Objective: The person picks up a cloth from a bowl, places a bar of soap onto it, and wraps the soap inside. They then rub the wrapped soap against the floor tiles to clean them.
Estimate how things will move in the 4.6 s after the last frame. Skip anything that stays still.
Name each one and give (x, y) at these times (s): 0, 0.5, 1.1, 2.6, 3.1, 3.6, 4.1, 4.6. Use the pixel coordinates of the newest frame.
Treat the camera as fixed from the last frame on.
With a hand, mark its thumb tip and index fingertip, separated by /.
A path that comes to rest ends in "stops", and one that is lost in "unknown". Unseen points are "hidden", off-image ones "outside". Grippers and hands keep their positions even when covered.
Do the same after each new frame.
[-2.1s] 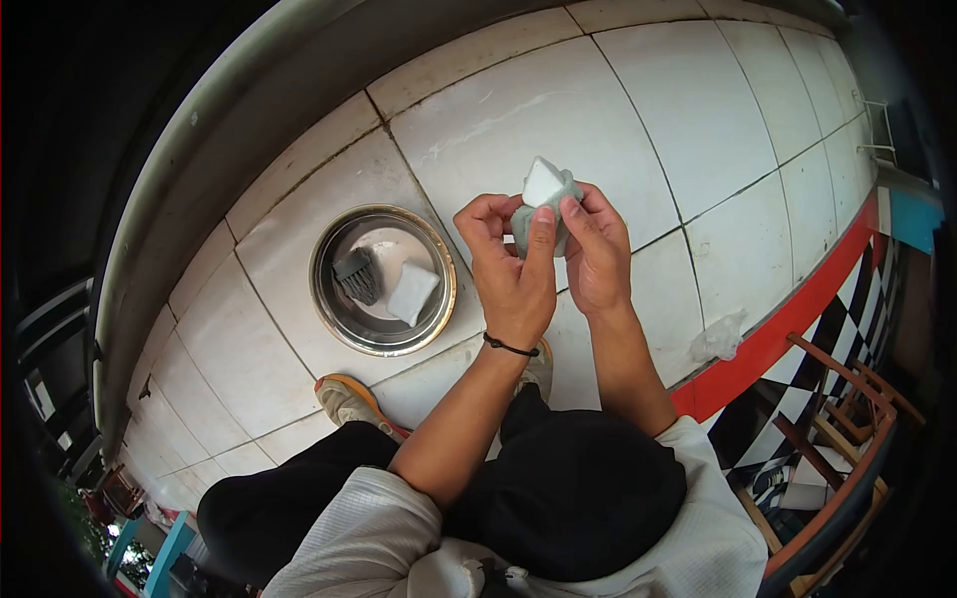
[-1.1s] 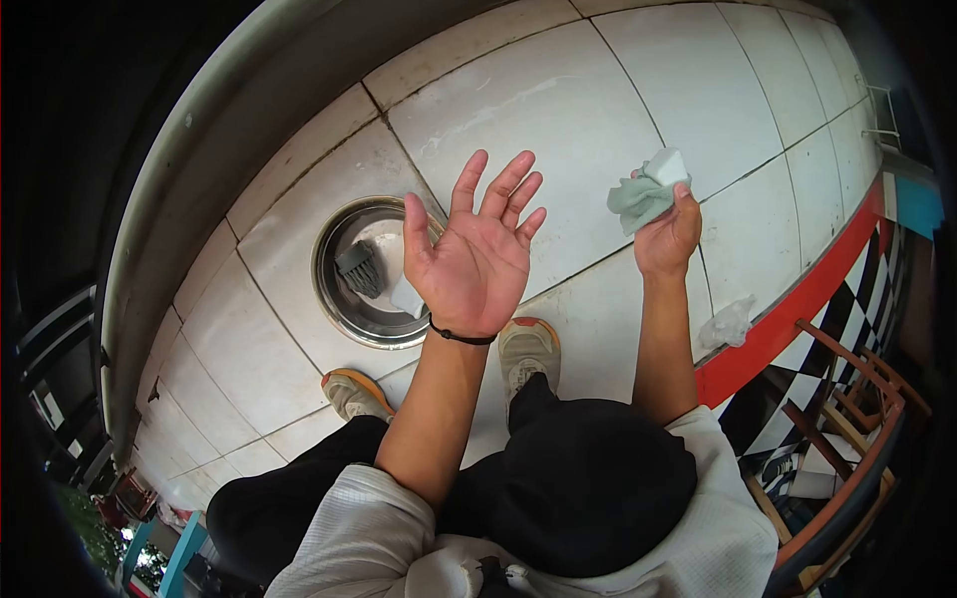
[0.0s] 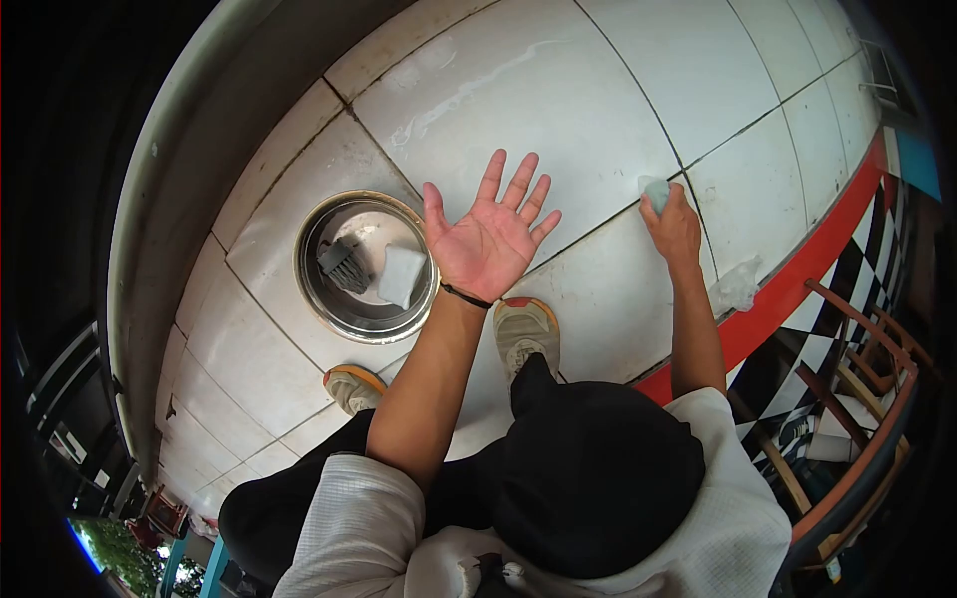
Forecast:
white soap bar wrapped in green cloth: (655, 193) (668, 186) (680, 181) (648, 192) (640, 196) (655, 185) (641, 191) (618, 212)
left hand: (425, 183)/(508, 150) (461, 195)/(515, 187) (513, 231)/(527, 239) (309, 302)/(307, 272) (295, 303)/(288, 276) stops
right hand: (646, 198)/(669, 189) (658, 188)/(681, 177) (670, 187)/(691, 179) (645, 202)/(663, 193) (641, 204)/(659, 197) (645, 198)/(664, 194) (637, 201)/(656, 196) (622, 212)/(641, 204)

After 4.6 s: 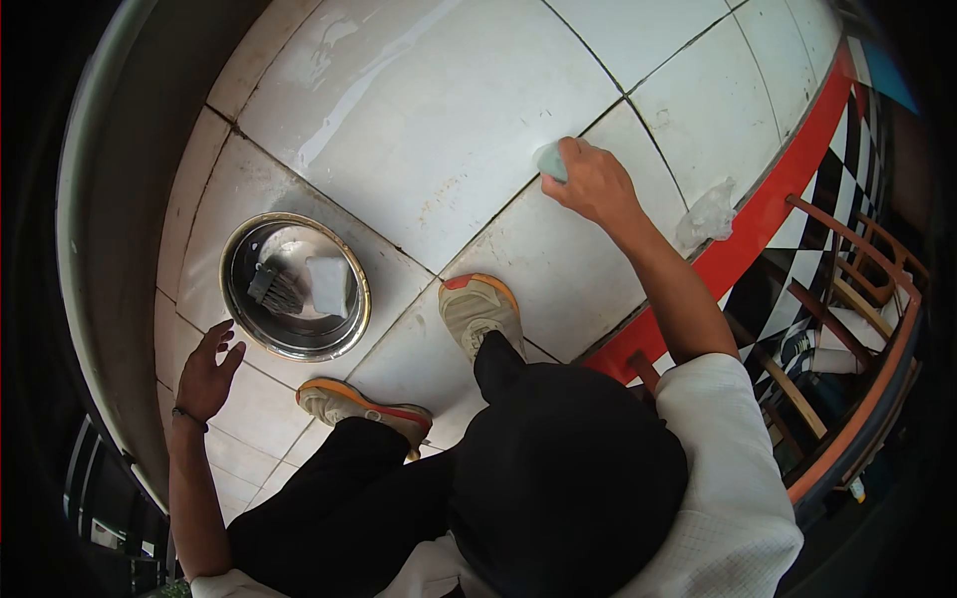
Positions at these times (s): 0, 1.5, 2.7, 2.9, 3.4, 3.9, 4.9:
white soap bar wrapped in green cloth: (552, 158) (586, 101) (601, 95) (609, 95) (599, 100) (588, 108) (598, 96)
right hand: (556, 158)/(578, 145) (573, 102)/(600, 97) (593, 95)/(618, 91) (592, 109)/(616, 99) (599, 106)/(620, 95) (589, 120)/(608, 106) (597, 100)/(618, 88)

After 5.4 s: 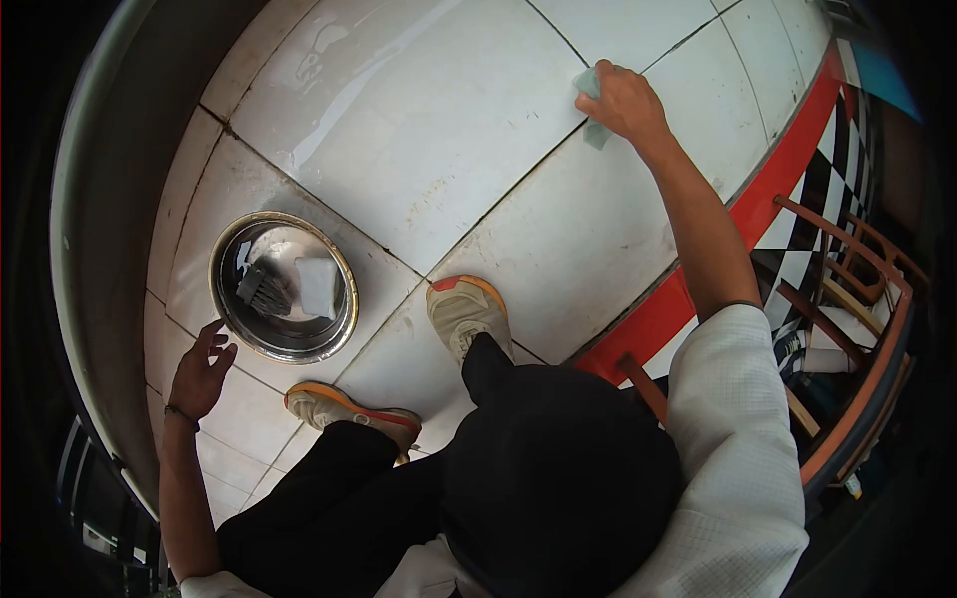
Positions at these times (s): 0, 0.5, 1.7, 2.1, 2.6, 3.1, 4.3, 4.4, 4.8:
white soap bar wrapped in green cloth: (589, 88) (590, 82) (582, 87) (564, 80) (542, 73) (534, 77) (500, 120) (532, 77) (498, 106)
right hand: (586, 96)/(605, 86) (585, 90)/(608, 83) (571, 95)/(595, 86) (558, 99)/(581, 87) (535, 95)/(556, 81) (528, 94)/(553, 80) (504, 127)/(525, 108) (525, 87)/(550, 76) (495, 120)/(520, 106)

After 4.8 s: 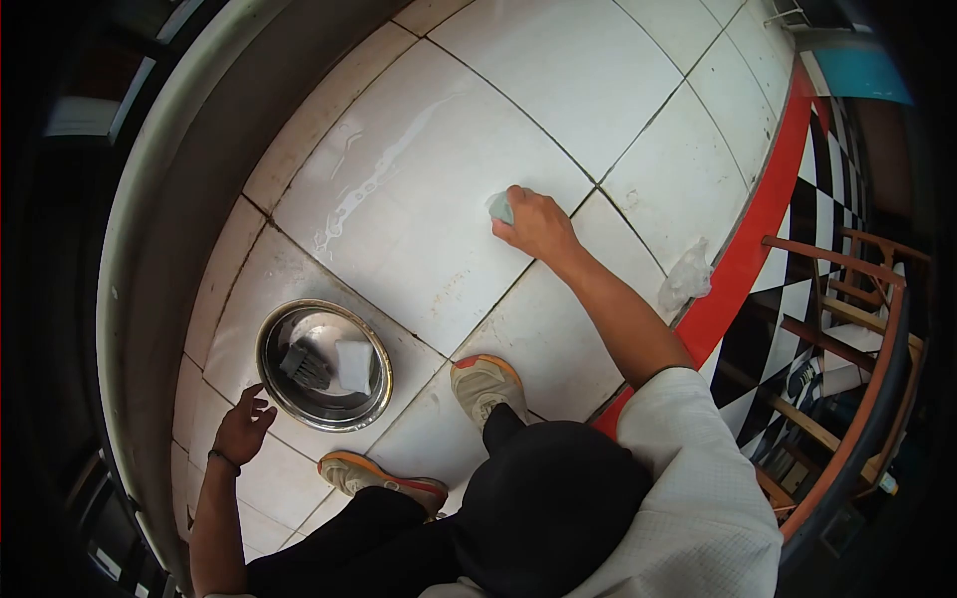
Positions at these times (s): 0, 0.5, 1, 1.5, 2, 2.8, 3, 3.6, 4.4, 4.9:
white soap bar wrapped in green cloth: (501, 208) (515, 203) (569, 185) (429, 211) (371, 175) (395, 152) stops
left hand: (273, 413)/(260, 385) (272, 414)/(258, 388) (275, 421)/(258, 392) (278, 448)/(252, 413) (216, 416)/(186, 373) (169, 170)/(155, 125) (168, 171)/(152, 132) (170, 174)/(160, 136) (166, 178)/(159, 140) (164, 178)/(158, 141)
right hand: (499, 220)/(519, 206) (504, 211)/(522, 193) (625, 187)/(572, 136) (423, 219)/(444, 205) (375, 185)/(390, 167) (393, 166)/(417, 144) stops

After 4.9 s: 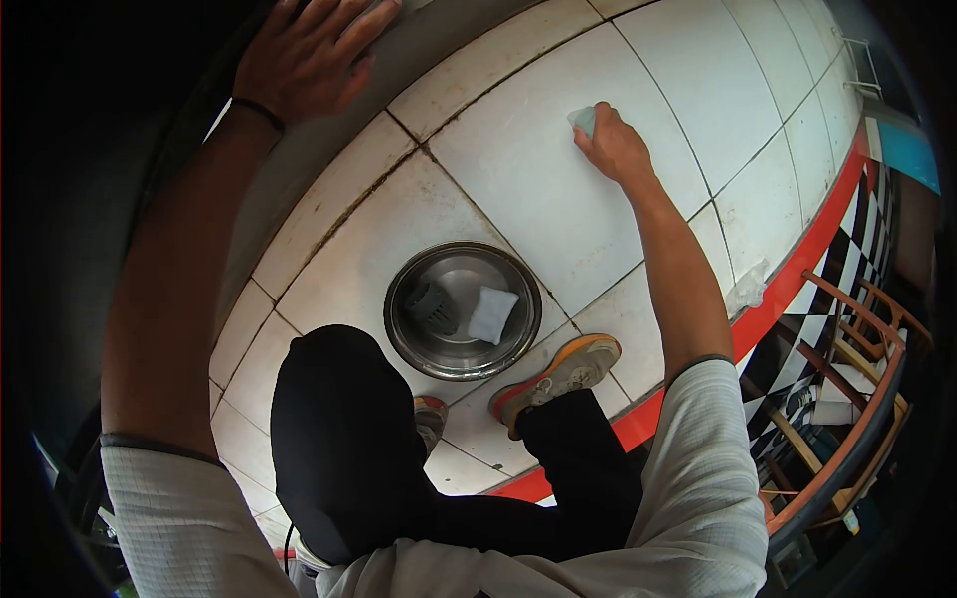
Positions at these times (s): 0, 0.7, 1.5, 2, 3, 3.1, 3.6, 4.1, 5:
white soap bar wrapped in green cloth: (583, 121) (573, 132) (575, 103) (544, 134) (583, 70) (577, 75) (504, 127) (474, 125) (514, 119)
left hand: (356, 58)/(387, 8) (368, 58)/(401, 9) (373, 45)/(425, 9) (368, 46)/(420, 6) (359, 42)/(410, 7) (358, 42)/(412, 9) (364, 39)/(418, 8) (367, 41)/(388, 17) (369, 38)/(392, 17)
right hand: (580, 133)/(601, 120) (566, 142)/(586, 129) (567, 112)/(589, 106) (539, 145)/(560, 131) (573, 78)/(594, 70) (567, 81)/(589, 75) (499, 136)/(522, 123) (472, 132)/(493, 116) (508, 132)/(529, 118)

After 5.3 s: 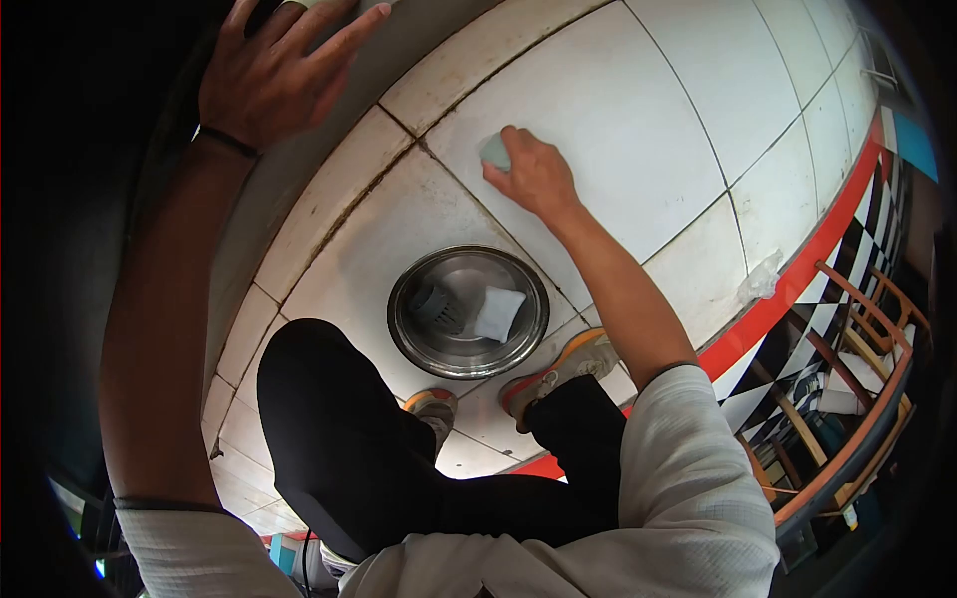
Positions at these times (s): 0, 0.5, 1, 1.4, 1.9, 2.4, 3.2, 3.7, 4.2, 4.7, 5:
white soap bar wrapped in green cloth: (495, 152) (516, 157) (505, 133) (590, 56) (608, 32) (612, 12) (624, 10) (581, 20) (568, 46) (562, 85) (643, 30)
right hand: (489, 167)/(509, 144) (512, 168)/(535, 151) (497, 149)/(519, 128) (578, 59)/(604, 58) (597, 34)/(622, 38) (599, 12)/(621, 15) (612, 14)/(634, 14) (568, 22)/(591, 19) (556, 52)/(581, 42) (555, 92)/(578, 78) (631, 31)/(654, 35)

